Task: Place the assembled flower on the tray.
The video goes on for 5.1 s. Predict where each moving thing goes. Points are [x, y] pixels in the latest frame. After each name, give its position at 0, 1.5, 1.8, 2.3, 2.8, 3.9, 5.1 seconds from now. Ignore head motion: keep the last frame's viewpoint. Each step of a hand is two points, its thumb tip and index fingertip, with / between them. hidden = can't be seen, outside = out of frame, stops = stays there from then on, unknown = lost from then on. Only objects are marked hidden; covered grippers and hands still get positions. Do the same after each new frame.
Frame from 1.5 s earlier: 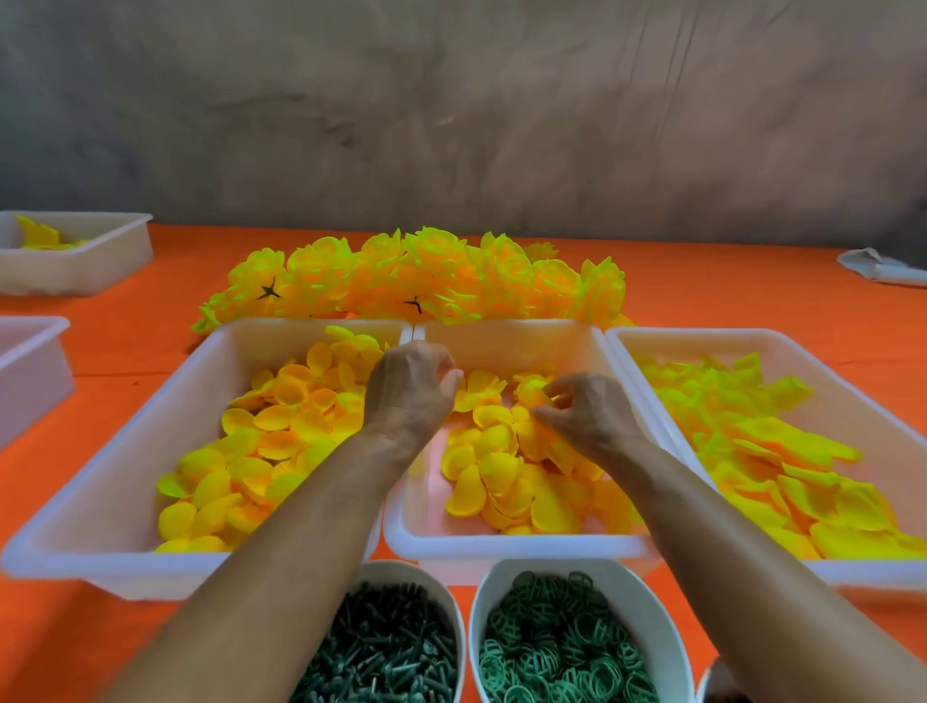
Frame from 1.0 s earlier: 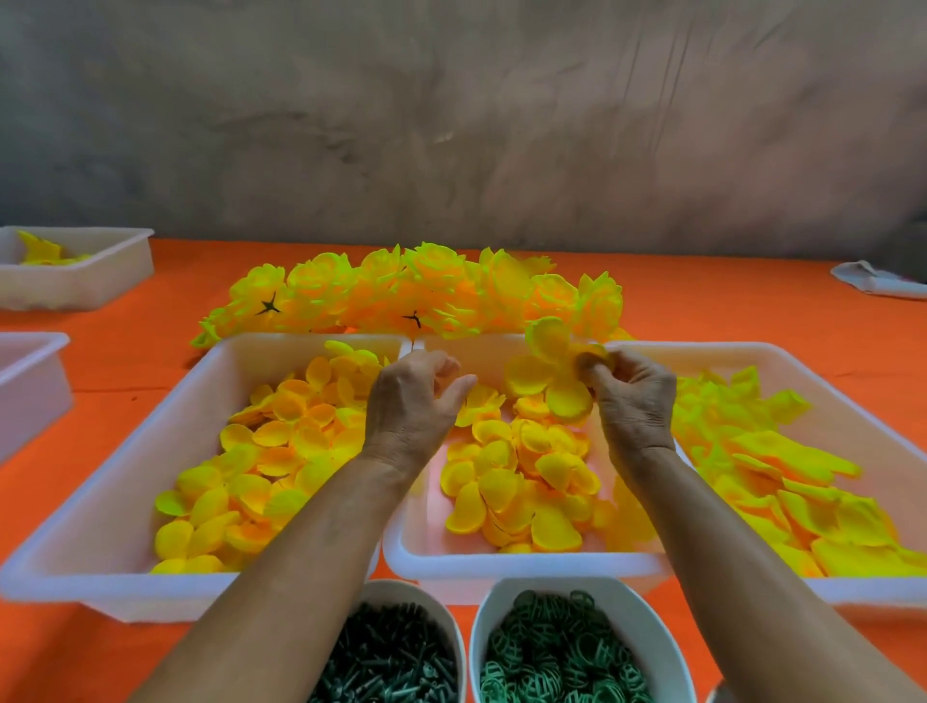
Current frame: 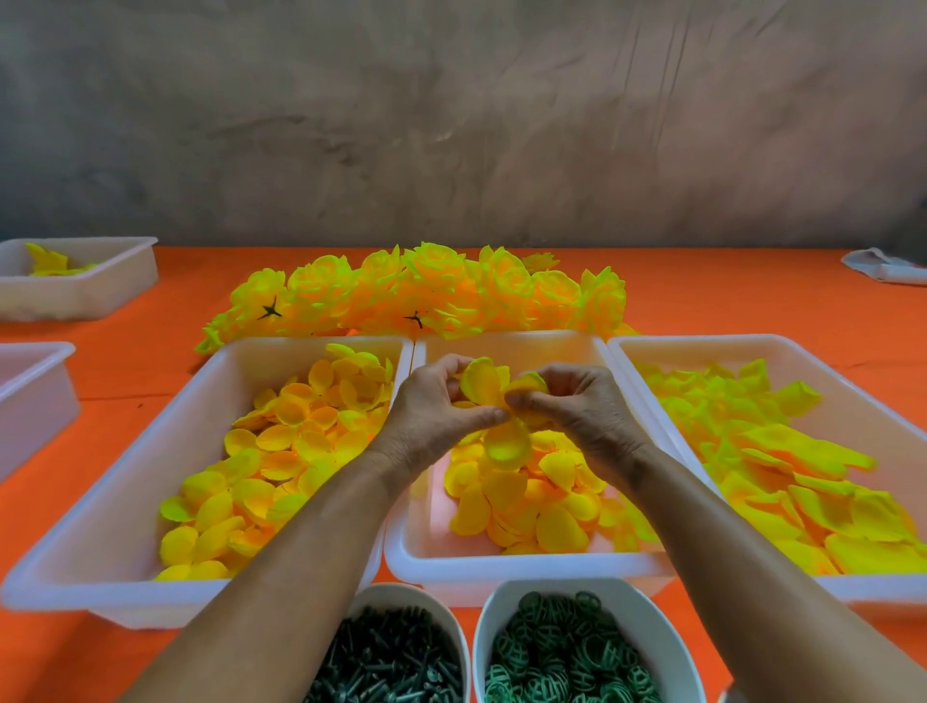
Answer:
yellow rounded petal layer: [503, 406] [513, 376] [551, 366] [525, 372] [514, 480] stops
yellow rounded petal layer: hidden hidden [459, 354] [447, 343] [454, 341] [515, 371] [520, 420]
left hand: [515, 409]/[487, 368] [483, 383]/[475, 384] [452, 362]/[450, 362] [438, 348]/[437, 341] [435, 339]/[439, 343] [489, 368]/[471, 378] [442, 342]/[452, 340]
right hand: [506, 397]/[509, 391] [520, 375]/[537, 393] [553, 363]/[560, 365] [538, 359]/[539, 372] [493, 407]/[509, 423] [547, 359]/[545, 364] [515, 407]/[521, 410]

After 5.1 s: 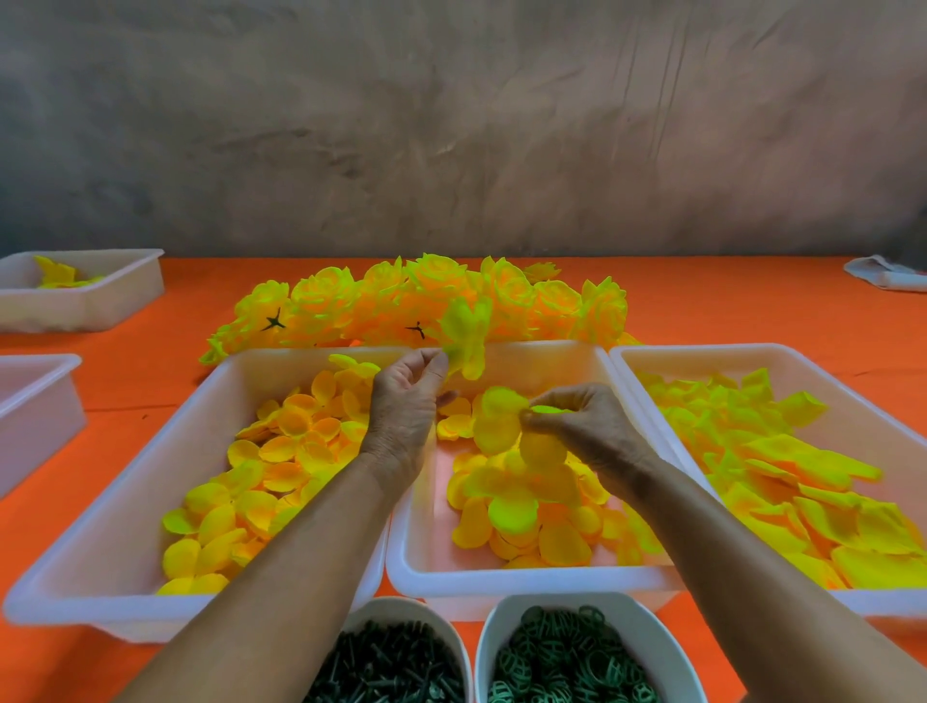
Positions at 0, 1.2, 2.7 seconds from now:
large yellow pointed petal stack: hidden [786, 474] [722, 418]
left hand: [444, 354]/[453, 352] [645, 370]/[636, 376] [694, 413]/[687, 394]
right hand: [517, 419]/[522, 421] [810, 465]/[806, 449] [734, 402]/[737, 384]

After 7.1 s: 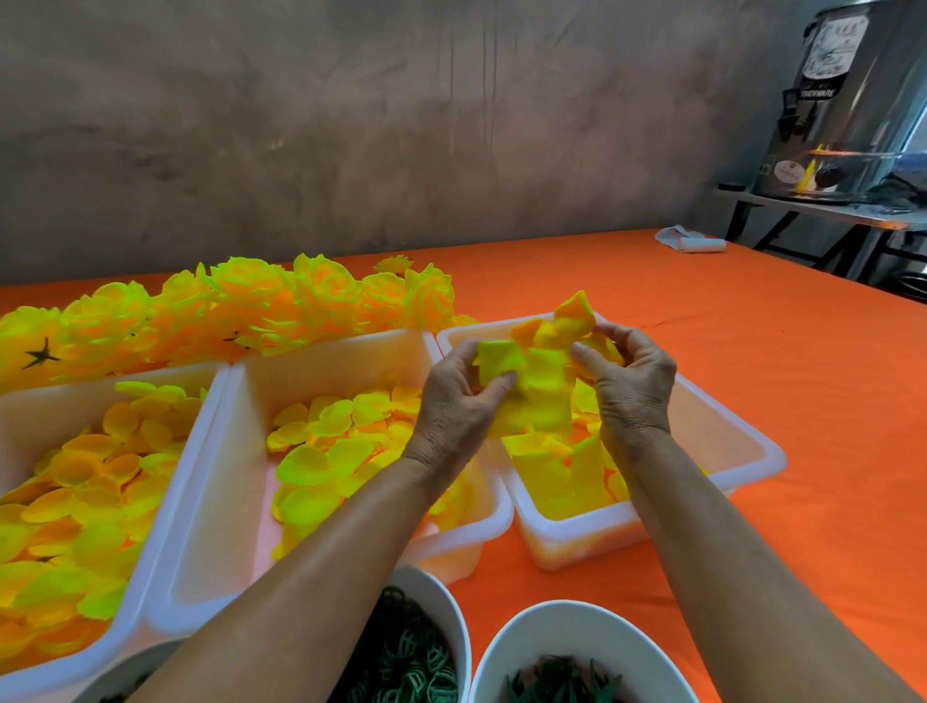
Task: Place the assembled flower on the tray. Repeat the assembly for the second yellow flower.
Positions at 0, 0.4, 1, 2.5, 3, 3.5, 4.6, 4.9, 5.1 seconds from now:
large yellow pointed petal stack: [547, 370] [552, 366] [560, 360] [551, 366] [562, 424] [562, 424] hidden hidden hidden
left hand: [512, 375]/[515, 356] [554, 406]/[528, 383] [530, 379]/[507, 373] [501, 374]/[507, 356] [515, 432]/[537, 421] [449, 382]/[473, 376] [6, 677]/[70, 630] [4, 692]/[58, 645] outside/[48, 655]

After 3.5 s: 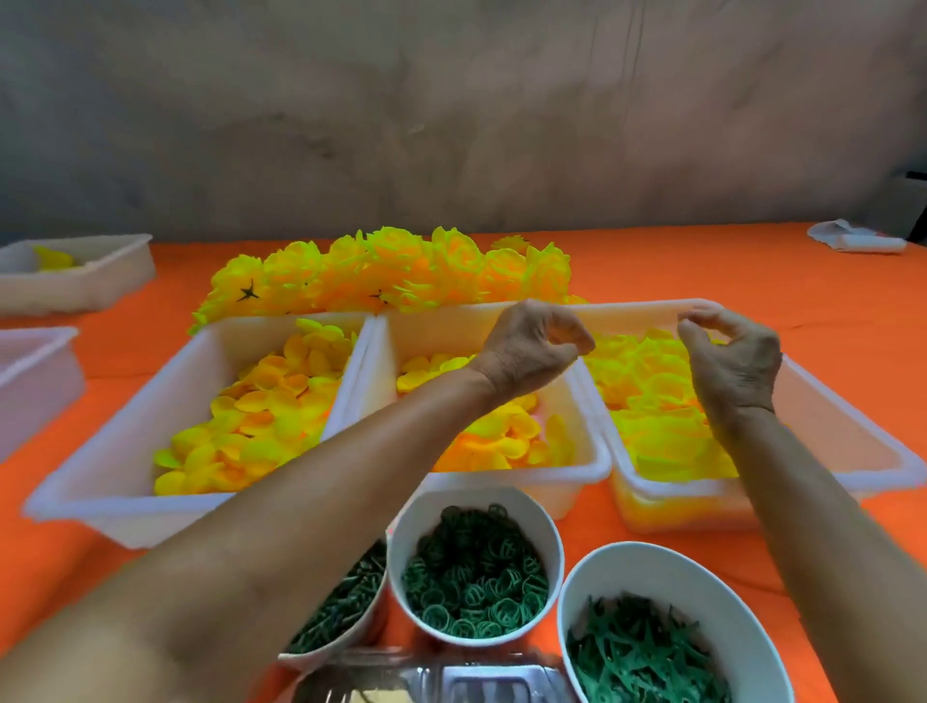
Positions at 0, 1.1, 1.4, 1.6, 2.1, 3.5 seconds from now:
small dark green plastic stem piece: hidden hidden hidden hidden [313, 558] [314, 532]
left hand: [566, 346]/[588, 344] [252, 491]/[288, 472] [251, 500]/[283, 478] [244, 504]/[277, 482] [224, 523]/[253, 503] [324, 531]/[308, 551]
right hand: [681, 319]/[679, 312] [320, 569]/[293, 563] [320, 574]/[296, 560] [319, 579]/[302, 568] [316, 553]/[309, 548] [307, 525]/[303, 513]

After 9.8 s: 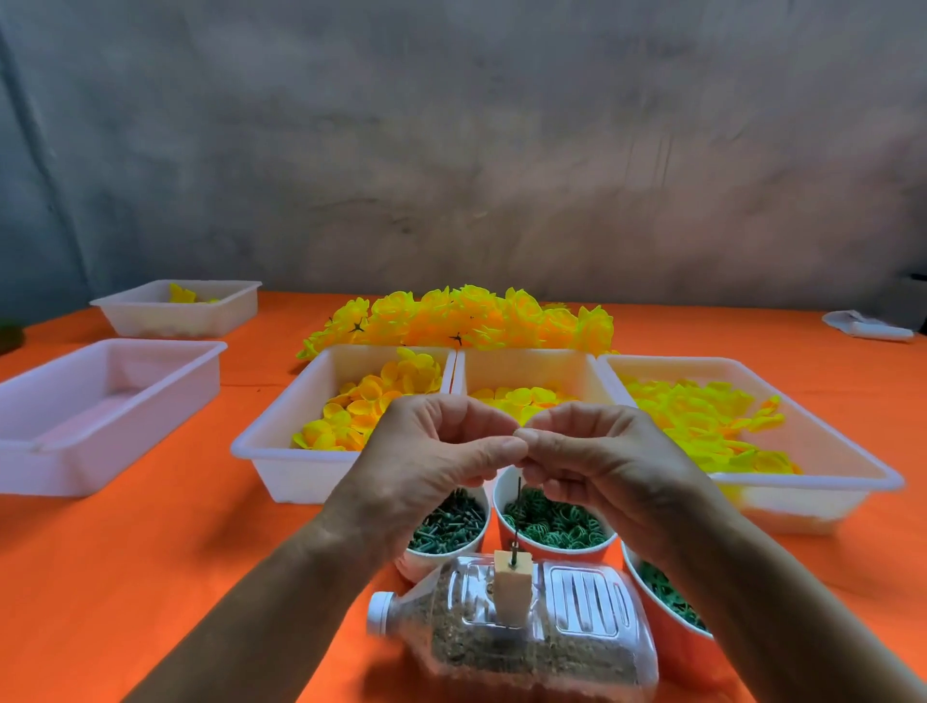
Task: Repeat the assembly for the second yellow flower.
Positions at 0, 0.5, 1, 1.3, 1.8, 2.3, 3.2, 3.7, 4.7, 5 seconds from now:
small dark green plastic stem piece: [519, 442] [522, 448] [519, 480] [518, 478] [520, 479] [521, 482] [515, 538] [509, 551] [515, 553] [516, 546]
small yellow four-lobed petal layer: hidden hidden hidden hidden hidden hidden hidden hidden [422, 383] [449, 380]
left hand: [534, 449]/[526, 436] [524, 451]/[512, 451] [516, 477]/[518, 475] [521, 478]/[524, 476] [519, 475]/[523, 475] [536, 481]/[529, 474] [526, 534]/[519, 534] [390, 428]/[394, 431] [423, 392]/[408, 391] [461, 386]/[444, 390]
right hand: [518, 450]/[518, 446] [524, 451]/[523, 449] [503, 497]/[501, 497] [505, 495]/[506, 492] [503, 489]/[501, 495] [507, 488]/[502, 500] [507, 538]/[505, 530] [499, 551]/[491, 539] [509, 556]/[503, 551] [527, 537]/[516, 524]

